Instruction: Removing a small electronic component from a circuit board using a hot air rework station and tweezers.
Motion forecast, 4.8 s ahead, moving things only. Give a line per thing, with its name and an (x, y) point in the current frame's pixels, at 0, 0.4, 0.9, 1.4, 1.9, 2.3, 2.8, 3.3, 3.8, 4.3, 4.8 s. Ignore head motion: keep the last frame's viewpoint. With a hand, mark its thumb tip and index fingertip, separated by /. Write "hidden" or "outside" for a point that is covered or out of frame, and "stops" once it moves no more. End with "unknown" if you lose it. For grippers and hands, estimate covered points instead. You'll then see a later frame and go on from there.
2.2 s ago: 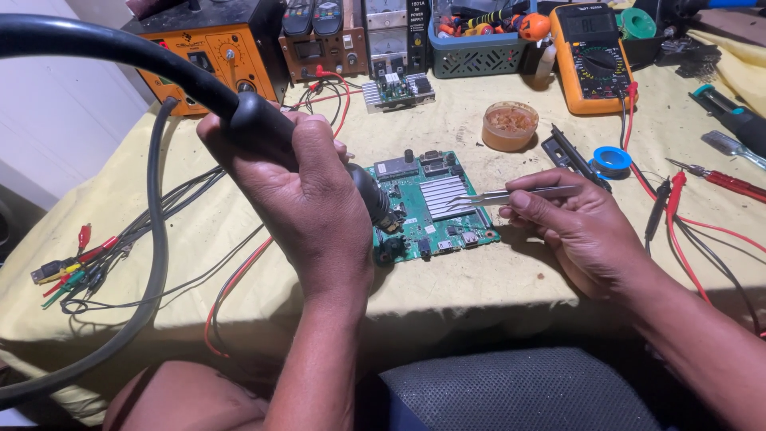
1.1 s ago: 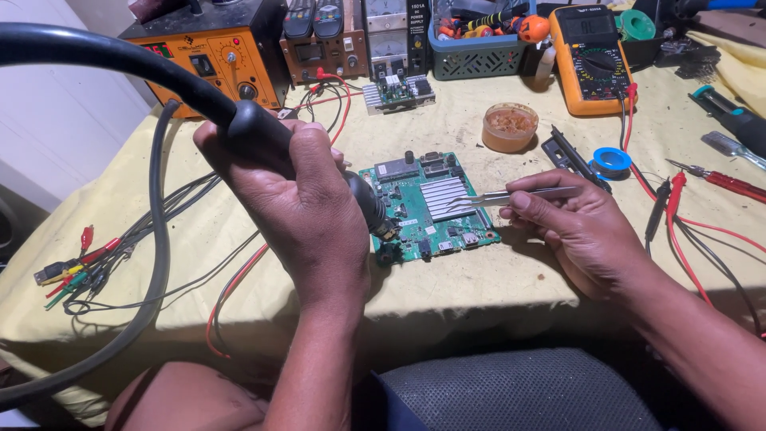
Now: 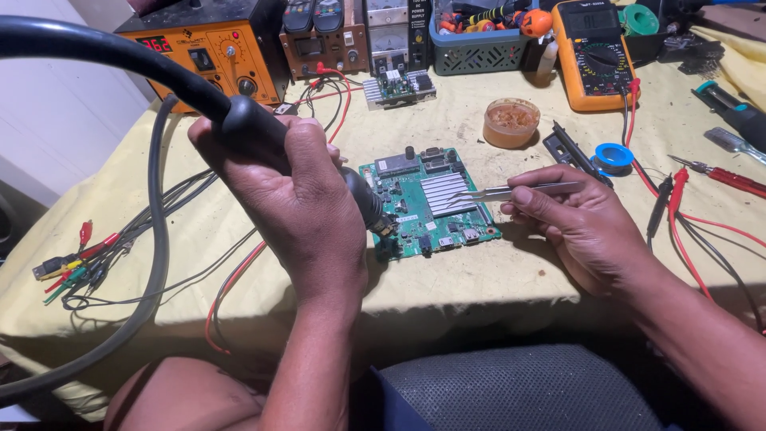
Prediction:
black hot air gun: (270, 138) (272, 137) (271, 136) (274, 137) (269, 136) (273, 138) (250, 121) (233, 95) (234, 103) stops
curved metal tweezers: (515, 192) (514, 192) (514, 192) (514, 192) (510, 193) (516, 192) (519, 190) (461, 242) (456, 242) (464, 233) (462, 232)
left hand: (296, 126)/(256, 128) (299, 127)/(258, 126) (298, 123)/(262, 128) (302, 126)/(257, 128) (296, 121)/(249, 125) (300, 126)/(260, 128) (280, 100)/(208, 94) (268, 70)/(210, 76) (269, 71)/(197, 72) (270, 72)/(203, 81) (271, 77)/(203, 79)
right hand: (518, 196)/(513, 182) (518, 196)/(513, 182) (517, 196)/(513, 184) (517, 195)/(514, 183) (513, 197)/(512, 183) (514, 195)/(512, 182) (516, 193)/(513, 180) (451, 249)/(446, 234) (445, 247)/(441, 234) (454, 236)/(449, 223) (451, 235)/(448, 224)

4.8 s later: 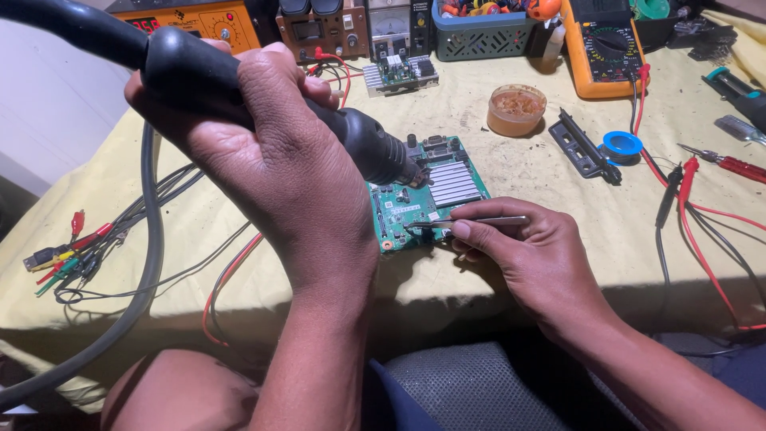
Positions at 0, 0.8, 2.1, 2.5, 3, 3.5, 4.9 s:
black hot air gun: (227, 87) (257, 120) (254, 130) (254, 131) (260, 130) (255, 126) (249, 127)
curved metal tweezers: (466, 223) (475, 208) (469, 208) (468, 207) (474, 204) (473, 202) (462, 235)
left hand: (266, 54)/(192, 56) (282, 107)/(231, 99) (281, 116)/(235, 115) (279, 117)/(237, 117) (286, 115)/(239, 113) (281, 114)/(236, 111) (273, 112)/(211, 100)
right hand: (454, 226)/(452, 214) (468, 217)/(464, 202) (462, 213)/(459, 202) (461, 213)/(458, 201) (468, 210)/(466, 196) (475, 209)/(470, 192) (451, 241)/(441, 226)

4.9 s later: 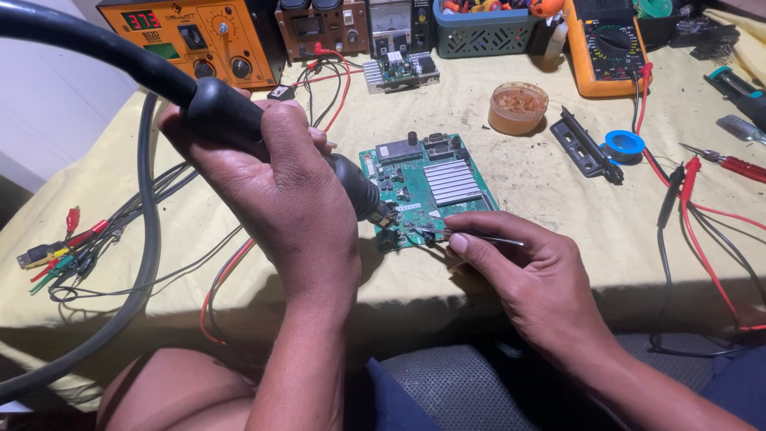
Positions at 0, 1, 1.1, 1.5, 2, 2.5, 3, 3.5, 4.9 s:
left hand: (274, 108)/(210, 95) (277, 110)/(207, 92) (274, 110)/(208, 95) (275, 109)/(202, 91) (278, 106)/(216, 95) (275, 112)/(210, 95) (274, 112)/(204, 94) (272, 112)/(207, 94) (281, 108)/(227, 99)

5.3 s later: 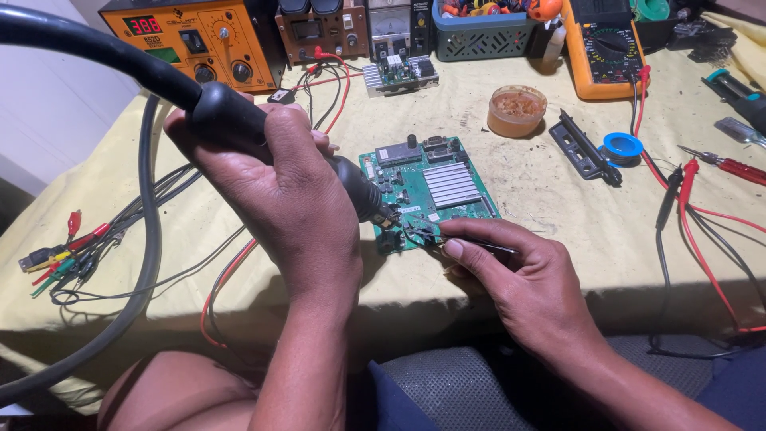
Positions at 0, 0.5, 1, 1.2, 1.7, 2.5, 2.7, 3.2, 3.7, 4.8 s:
curved metal tweezers: (456, 241) (458, 239) (459, 239) (459, 239) (458, 240) (489, 208) (481, 210) (476, 213) stops
right hand: (450, 247)/(440, 230) (451, 243)/(441, 229) (450, 244)/(440, 227) (451, 245)/(441, 228) (450, 245)/(440, 228) (480, 200)/(479, 197) (473, 205)/(472, 203) (468, 208)/(468, 206) stops

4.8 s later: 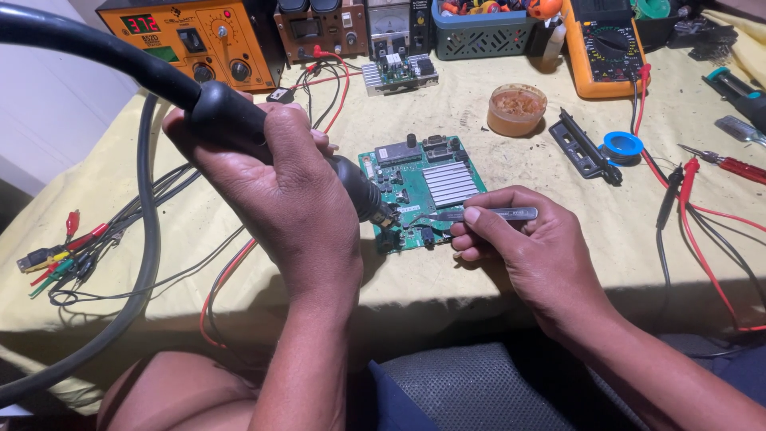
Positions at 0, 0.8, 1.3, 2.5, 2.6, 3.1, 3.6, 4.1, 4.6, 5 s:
black hot air gun: (254, 126) (255, 128) (306, 93) (380, 93) (379, 93) (374, 97) (370, 90) (371, 94) (350, 97) (348, 101)
curved metal tweezers: (474, 214) (489, 206) (572, 181) (571, 192) (571, 192) (574, 191) (571, 192) (570, 194) (570, 195) (563, 189)
left hand: (277, 112)/(220, 103) (279, 114)/(230, 109) (341, 70)/(284, 66) (406, 80)/(369, 66) (402, 78)/(369, 65) (399, 80)/(352, 60) (393, 74)/(353, 56) (396, 81)/(354, 62) (377, 77)/(331, 72) (374, 83)/(323, 69)
right hand: (466, 210)/(465, 209) (485, 201)/(482, 198) (570, 176)/(566, 169) (575, 186)/(565, 182) (576, 185)/(566, 181) (579, 185)/(575, 185) (578, 187)/(574, 185) (576, 188)/(569, 188) (575, 188)/(568, 187) (567, 185)/(566, 183)

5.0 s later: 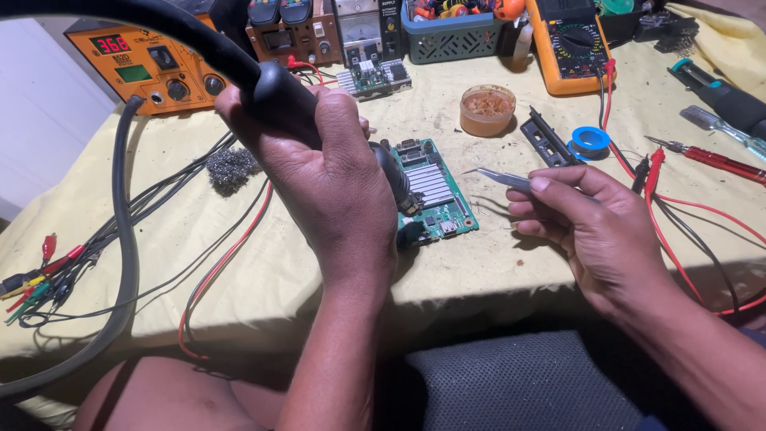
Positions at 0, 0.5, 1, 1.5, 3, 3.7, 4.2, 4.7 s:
black hot air gun: (303, 114) (300, 114) (307, 116) (317, 112) (300, 116) (312, 116) (309, 116) (223, 88)
curved metal tweezers: (531, 187) (532, 188) (531, 189) (531, 189) (566, 118) (575, 114) (574, 120) (540, 164)
left hand: (326, 95)/(276, 83) (323, 96)/(277, 88) (331, 99)/(286, 93) (337, 96)/(294, 83) (325, 97)/(278, 87) (333, 97)/(288, 82) (331, 96)/(283, 83) (249, 67)/(167, 53)
right hand: (534, 183)/(534, 180) (535, 185)/(532, 184) (533, 187)/(531, 186) (532, 187)/(532, 186) (554, 123)/(561, 107) (588, 98)/(573, 103) (600, 94)/(578, 113) (513, 89)/(488, 99)

